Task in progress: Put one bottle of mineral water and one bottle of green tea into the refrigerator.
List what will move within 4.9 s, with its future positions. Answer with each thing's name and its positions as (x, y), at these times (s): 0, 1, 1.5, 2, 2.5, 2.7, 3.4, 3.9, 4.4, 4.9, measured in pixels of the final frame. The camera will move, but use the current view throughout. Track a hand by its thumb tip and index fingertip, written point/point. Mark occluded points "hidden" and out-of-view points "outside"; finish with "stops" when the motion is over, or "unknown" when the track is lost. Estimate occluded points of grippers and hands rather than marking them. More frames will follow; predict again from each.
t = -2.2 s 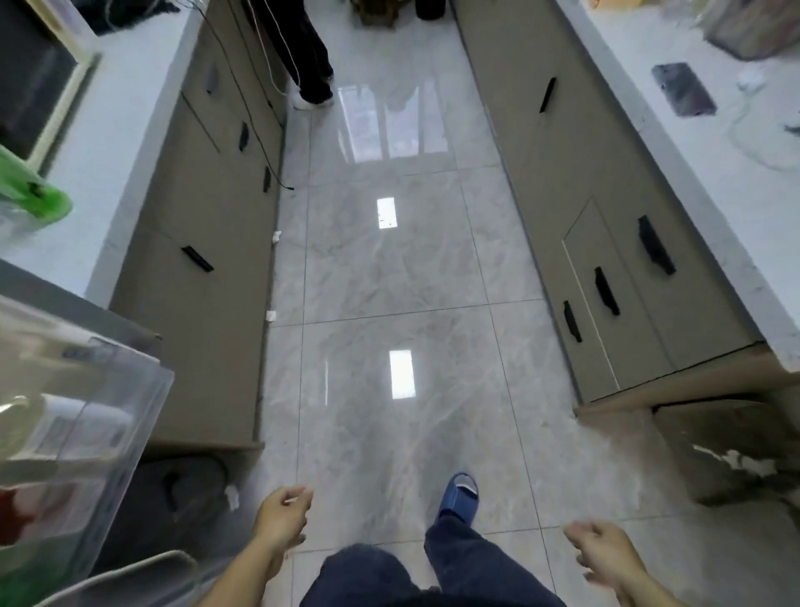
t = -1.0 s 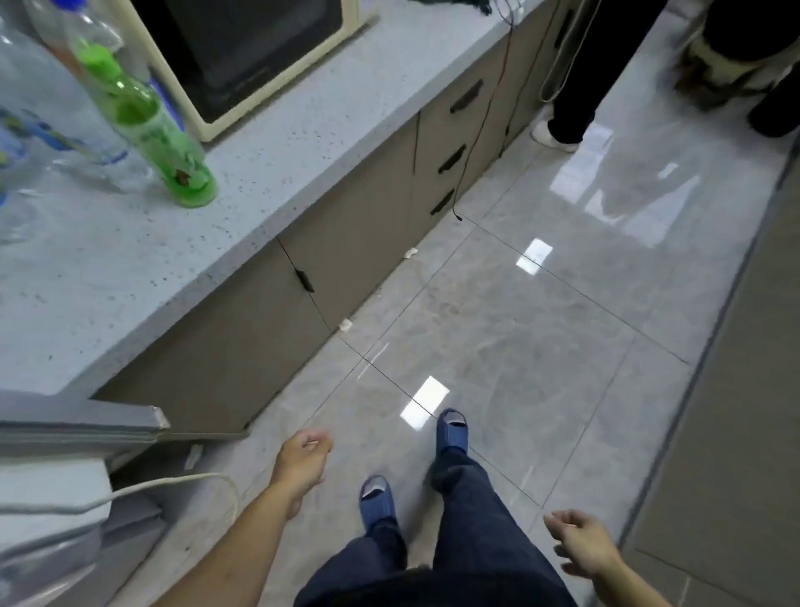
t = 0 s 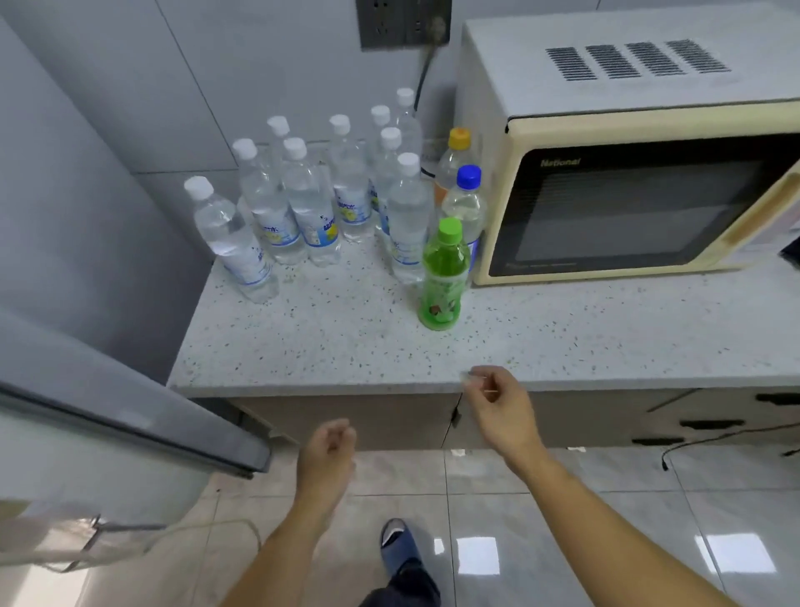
green tea bottle: (444, 275) (485, 295) (483, 292) (486, 296) (482, 369) (460, 425) outside outside outside outside
clear water bottle with white cap: (409, 220) (405, 216) (395, 257) (372, 322) (386, 437) (379, 513) outside outside outside outside
left hand: (349, 432)/(349, 424) (423, 241)/(387, 220) (420, 262)/(385, 241) (388, 323)/(381, 316) (373, 425)/(414, 426) (374, 504)/(410, 497) outside outside outside outside
right hand: (464, 383)/(470, 376) (459, 308)/(483, 271) (459, 308)/(482, 268) (457, 311)/(476, 289) (464, 374)/(460, 369) (442, 430)/(439, 430) outside outside outside outside

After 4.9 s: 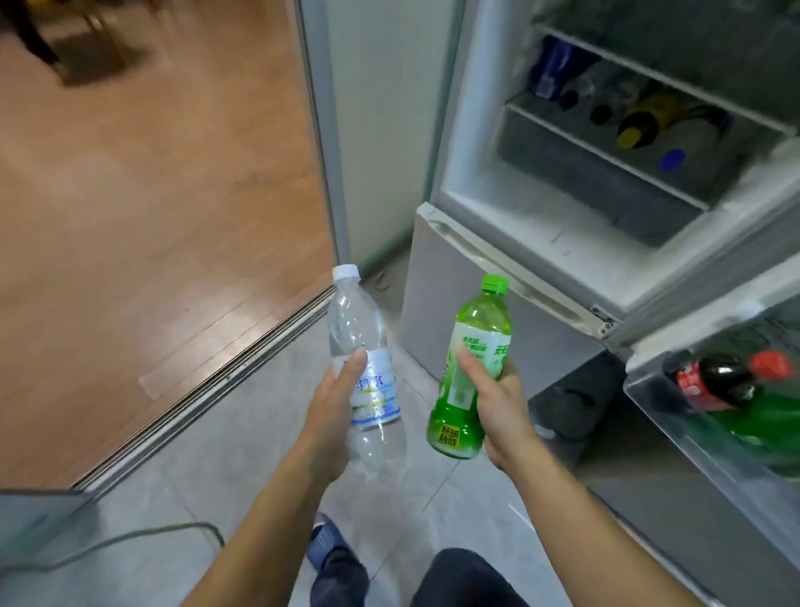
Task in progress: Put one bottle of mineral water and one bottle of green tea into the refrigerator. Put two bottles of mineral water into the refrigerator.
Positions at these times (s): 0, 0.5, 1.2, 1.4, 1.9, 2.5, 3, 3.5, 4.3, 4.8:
green tea bottle: (471, 369) (568, 248) outside outside outside outside outside stops
clear water bottle with white cap: (365, 372) (476, 185) outside outside outside outside outside outside outside hidden
left hand: (374, 353)/(378, 361) (483, 185)/(488, 203) outside outside outside outside outside outside outside (658, 251)/(670, 245)
right hand: (454, 354)/(459, 349) (545, 234)/(566, 231) outside outside outside outside outside outside (674, 16)/(667, 13) (638, 339)/(640, 334)

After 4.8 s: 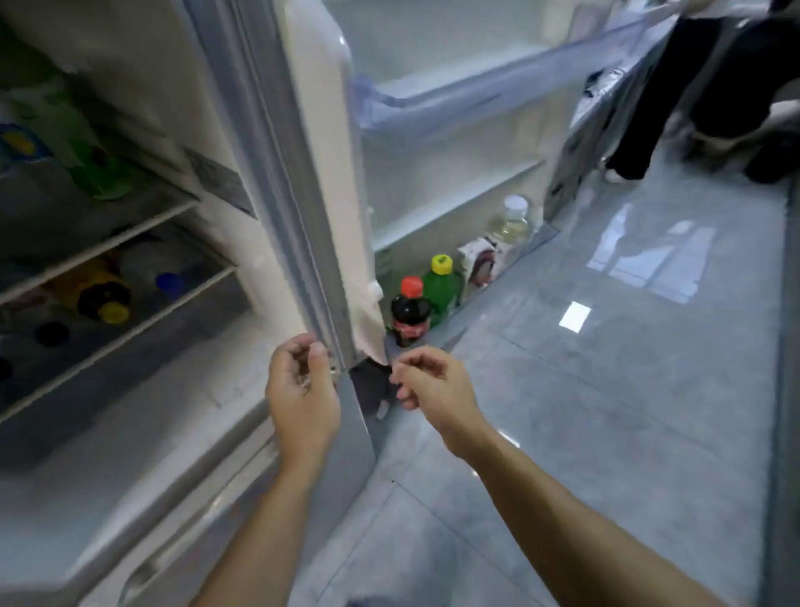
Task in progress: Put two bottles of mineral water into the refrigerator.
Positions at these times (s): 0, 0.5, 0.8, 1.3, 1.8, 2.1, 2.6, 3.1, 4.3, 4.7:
clear water bottle with white cap: hidden hidden hidden hidden hidden hidden (419, 168) (419, 168) (398, 155) (387, 174)
left hand: (316, 344)/(317, 336) (470, 504)/(470, 500) (429, 565)/(427, 578) (501, 483)/(503, 491) (579, 412)/(581, 417) (569, 388)/(574, 394) (569, 297)/(573, 300) (556, 271)/(561, 276) (425, 115)/(412, 114) (403, 122)/(392, 135)
right hand: (395, 375)/(395, 375) (653, 599)/(648, 603) outside outside outside (757, 385)/(762, 387) (714, 302)/(720, 301) (634, 245)/(642, 244) (414, 91)/(401, 84) (409, 103)/(403, 101)

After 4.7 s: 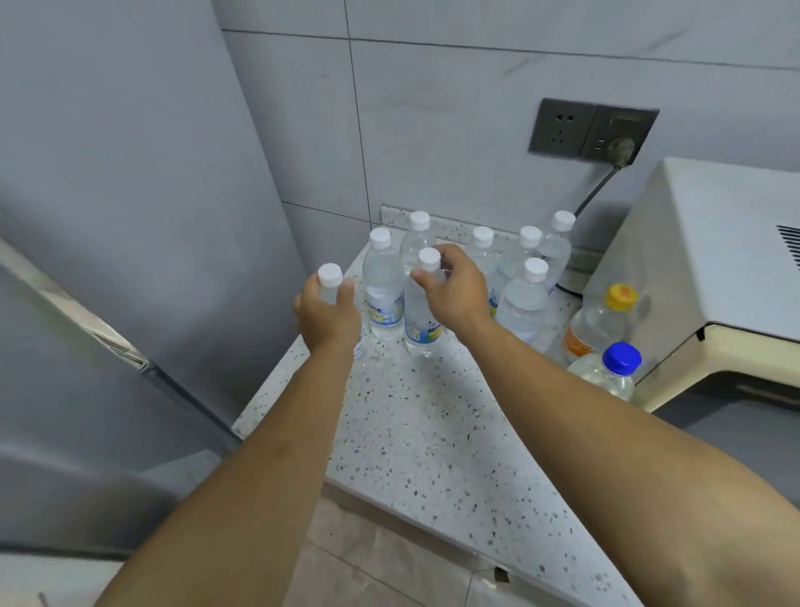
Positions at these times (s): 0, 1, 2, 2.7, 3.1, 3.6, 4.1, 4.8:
clear water bottle with white cap: (334, 310) (403, 398) outside outside outside outside outside outside
clear water bottle with white cap: (424, 307) (480, 415) outside outside outside outside outside outside
left hand: (345, 279)/(330, 279) (423, 414)/(398, 369) outside outside outside outside outside outside
right hand: (414, 268)/(425, 259) (456, 427)/(488, 385) outside outside outside outside outside outside

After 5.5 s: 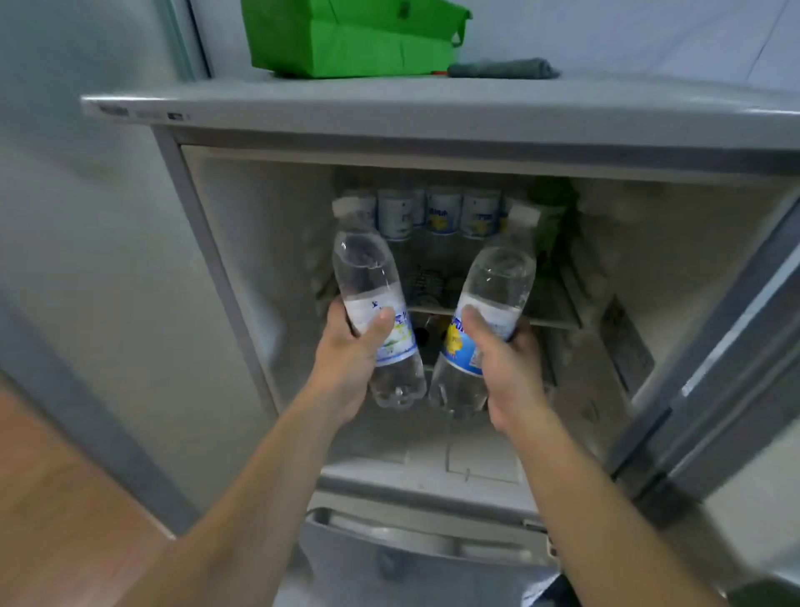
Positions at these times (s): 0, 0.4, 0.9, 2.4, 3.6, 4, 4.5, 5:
clear water bottle with white cap: (378, 304) (407, 234) (415, 230) (421, 217) hidden hidden hidden hidden
clear water bottle with white cap: (488, 310) (478, 237) (464, 235) (460, 220) hidden hidden hidden hidden
left hand: (392, 311)/(376, 300) (427, 235)/(396, 210) (433, 250)/(404, 224) (429, 287)/(423, 272) outside outside outside outside
right hand: (458, 312)/(473, 307) (463, 222)/(484, 214) (444, 232)/(481, 216) (466, 284)/(468, 279) unknown

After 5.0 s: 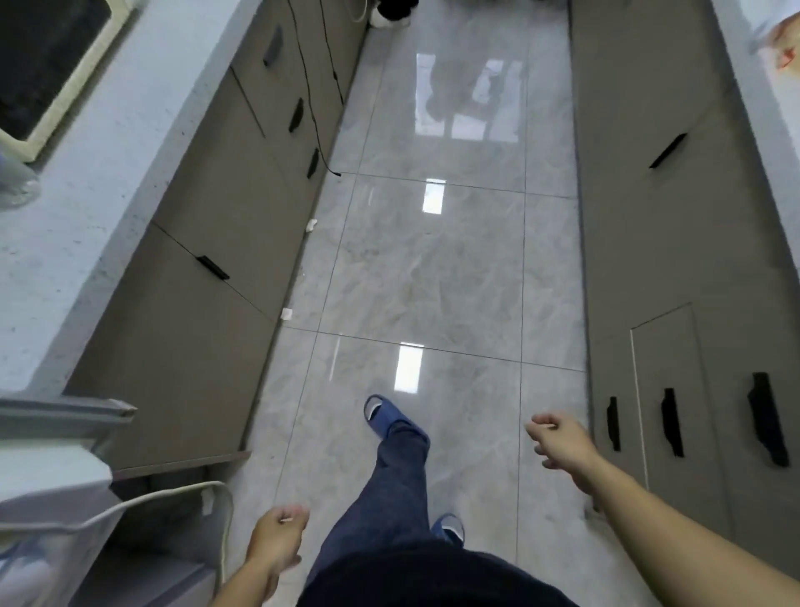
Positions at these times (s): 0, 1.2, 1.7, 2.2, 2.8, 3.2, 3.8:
left hand: (304, 516)/(304, 526) (274, 331)/(276, 332) (144, 298)/(128, 291) outside outside outside outside
right hand: (529, 430)/(533, 429) (354, 185)/(360, 187) (159, 208)/(154, 209) outside outside outside outside

